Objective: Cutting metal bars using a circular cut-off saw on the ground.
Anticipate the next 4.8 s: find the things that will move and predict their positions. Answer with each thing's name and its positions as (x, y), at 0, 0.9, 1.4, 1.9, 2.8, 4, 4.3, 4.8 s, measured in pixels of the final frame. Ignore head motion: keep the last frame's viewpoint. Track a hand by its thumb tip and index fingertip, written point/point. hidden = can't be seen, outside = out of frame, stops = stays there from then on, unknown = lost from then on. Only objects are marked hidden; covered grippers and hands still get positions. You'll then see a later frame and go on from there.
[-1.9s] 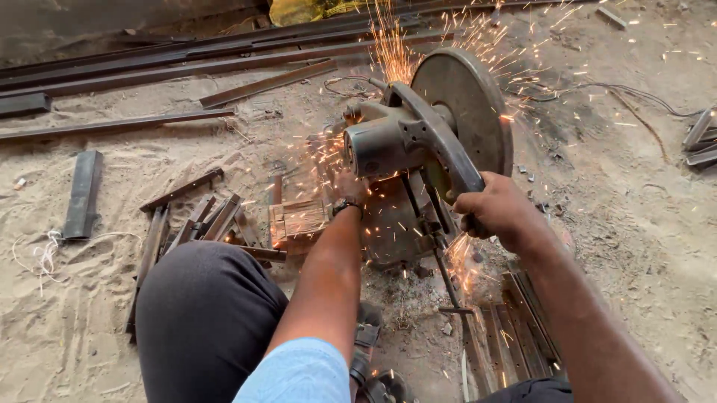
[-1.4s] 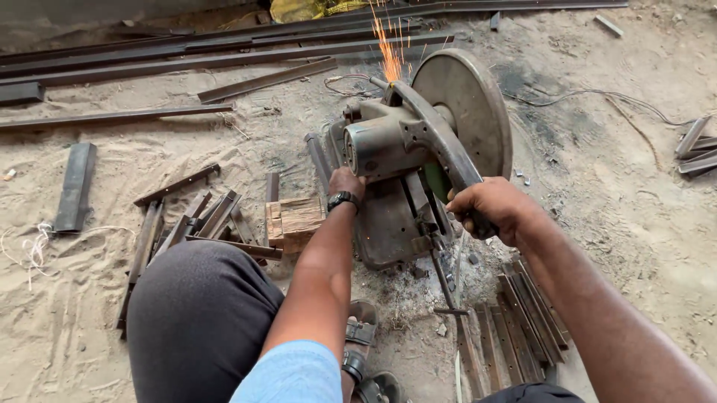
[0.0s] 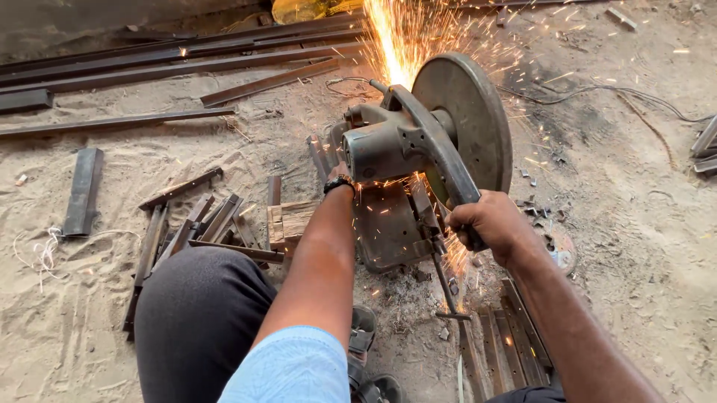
circular cut-off saw: (426, 141) (433, 139) (445, 94) (447, 92) (444, 98) (431, 133) (433, 133) (431, 139)
short angle iron bar: hidden (382, 185) (401, 191) (410, 197) (380, 197) (393, 183) stops
left hand: (366, 170)/(353, 166) (375, 176)/(355, 170) (395, 196)/(386, 191) (405, 200)/(398, 193) (387, 195)/(389, 196) (402, 179)/(403, 183) stops
right hand: (450, 221)/(457, 220) (454, 193)/(468, 182) outside/(487, 13) outside/(491, 17) (467, 10)/(480, 41) (469, 196)/(471, 196) (469, 202)/(470, 199) (463, 212)/(462, 206)

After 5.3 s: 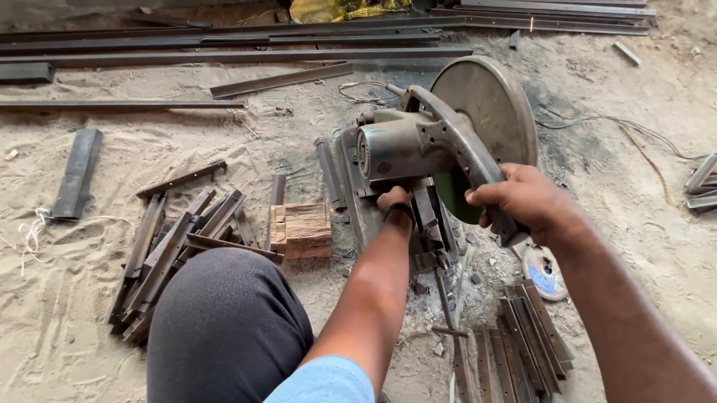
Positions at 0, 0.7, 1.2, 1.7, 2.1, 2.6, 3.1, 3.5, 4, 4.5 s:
circular cut-off saw: (441, 139) (438, 155) (435, 153) (432, 154) (434, 155) (434, 154) (436, 159) (434, 159) (436, 152) (446, 145)
short angle iron bar: (392, 185) (393, 193) (390, 193) (389, 194) (391, 194) (392, 195) (392, 197) (390, 196) (391, 196) (380, 209)
left hand: (408, 190)/(398, 201) (413, 193)/(400, 201) (406, 193)/(396, 199) (402, 192)/(396, 197) (401, 191)/(396, 198) (410, 194)/(400, 200) (411, 196)/(399, 201) (411, 199)/(397, 202) (414, 198)/(401, 199) (382, 201)/(391, 206)
right hand: (473, 199)/(477, 191) (460, 222)/(465, 216) (459, 223)/(460, 215) (455, 225)/(456, 212) (458, 227)/(457, 213) (460, 226)/(459, 217) (460, 232)/(458, 216) (459, 233)/(458, 215) (465, 218)/(468, 208) (550, 162)/(542, 163)

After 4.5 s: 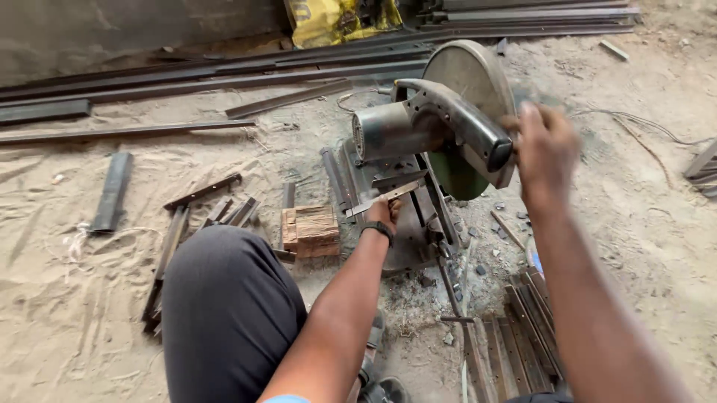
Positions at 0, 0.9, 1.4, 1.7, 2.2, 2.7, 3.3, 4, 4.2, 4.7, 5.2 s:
circular cut-off saw: (430, 123) (430, 123) (430, 123) (430, 123) (430, 123) (430, 123) (431, 98) (426, 115) (428, 118) (425, 121) (426, 124)
short angle iron bar: hidden (469, 317) (516, 295) (448, 291) (458, 267) (395, 195) (404, 164) (392, 167) stops
left hand: (385, 190)/(395, 194) (342, 216)/(338, 222) (369, 229)/(359, 232) (380, 235)/(374, 237) (456, 279)/(452, 260) (385, 203)/(389, 197) (391, 173)/(390, 166) (374, 183)/(367, 168) stops
right hand: (525, 117)/(519, 120) (465, 329)/(472, 321) (506, 288)/(525, 284) (446, 284)/(455, 275) (462, 267)/(464, 256) (492, 220)/(490, 230) (461, 100)/(475, 94) (457, 153)/(456, 147) (457, 162)/(455, 155) (456, 168)/(455, 164) (453, 174)/(452, 162)

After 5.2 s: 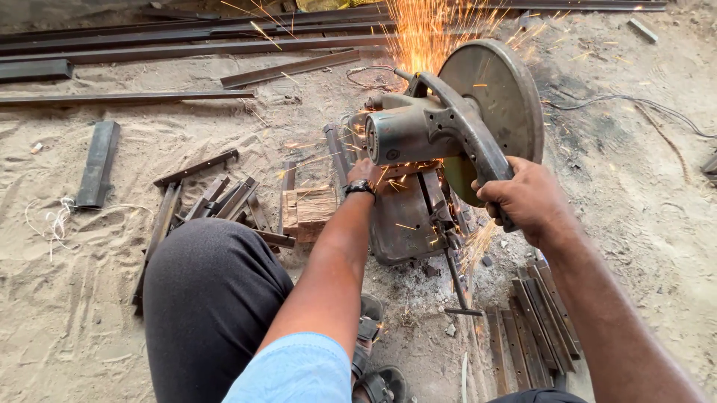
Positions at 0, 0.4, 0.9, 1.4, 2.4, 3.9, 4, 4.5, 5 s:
circular cut-off saw: (450, 129) (447, 130) (444, 131) (443, 133) (442, 131) (443, 134) (441, 134) (450, 97) (449, 89)
short angle iron bar: (401, 170) (399, 171) (396, 171) (397, 174) (397, 174) (400, 178) (398, 177) (408, 183) (416, 193)
left hand: (387, 182)/(375, 171) (386, 181)/(375, 166) (385, 181)/(370, 167) (385, 182)/(372, 168) (383, 178)/(373, 172) (384, 183)/(374, 161) (383, 184)/(374, 160) (395, 201)/(381, 186) (412, 196)/(410, 192)
right hand: (480, 192)/(479, 177) (477, 194)/(476, 175) (474, 198)/(474, 182) (473, 201)/(472, 186) (474, 201)/(475, 183) (471, 203)/(469, 189) (472, 205)/(469, 193) (489, 48)/(491, 53) outside/(482, 17)

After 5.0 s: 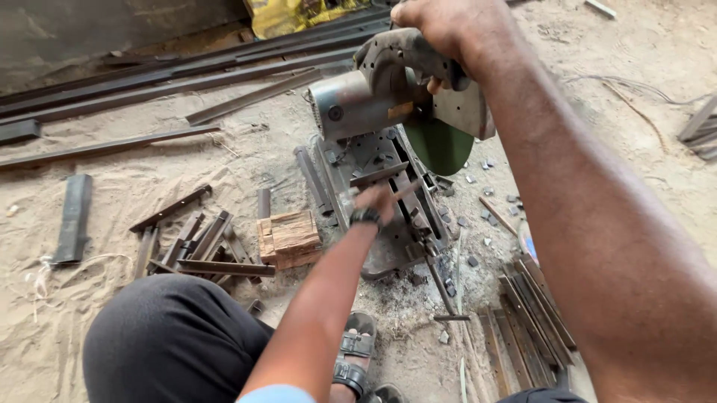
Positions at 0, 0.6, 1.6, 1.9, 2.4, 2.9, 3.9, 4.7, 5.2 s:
circular cut-off saw: (399, 95) (390, 119) (396, 144) stops
short angle iron bar: (392, 198) (374, 189) (379, 185) (378, 187) (382, 189) (385, 188) (383, 187) (379, 188) (375, 189)
left hand: (388, 202)/(386, 198) (376, 189)/(375, 188) (386, 184)/(388, 190) (386, 184)/(386, 194) (384, 182)/(385, 195) (387, 182)/(386, 194) (394, 186)/(392, 190) (368, 181)/(374, 186) (345, 208)/(353, 209)
right hand: (400, 10)/(408, 26) (403, 100)/(423, 105) (440, 208)/(439, 190) (440, 214)/(439, 202) (440, 217)/(438, 206) (441, 216)/(435, 198) (436, 218)/(434, 203) stops

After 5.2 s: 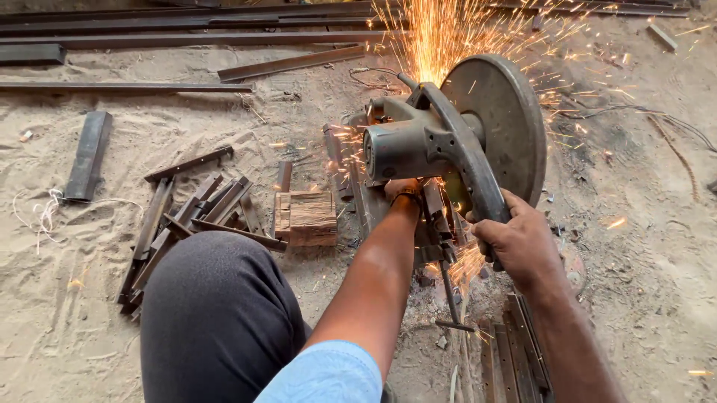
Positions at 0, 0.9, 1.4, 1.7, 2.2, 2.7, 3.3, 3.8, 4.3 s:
circular cut-off saw: (450, 143) (451, 145) (451, 121) (471, 96) (521, 156) stops
short angle iron bar: (401, 181) (402, 181) (401, 176) (399, 177) (221, 147) hidden hidden hidden hidden
short angle iron bar: hidden hidden hidden hidden hidden (467, 317) (509, 282) (484, 258) (430, 189)
left hand: (367, 193)/(374, 197) (363, 194)/(375, 194) (385, 187)/(399, 183) (388, 182)/(397, 176) (261, 137)/(265, 151) (316, 53)/(315, 62) (411, 110)/(391, 88) (468, 262)/(470, 227) (406, 192)/(411, 191)
right hand: (475, 227)/(473, 210) (476, 229)/(474, 209) (487, 166)/(488, 150) outside/(530, 12) (516, 256)/(518, 262) (467, 318)/(471, 317) (495, 286)/(510, 287) (489, 250)/(493, 235) (493, 211)/(502, 207)

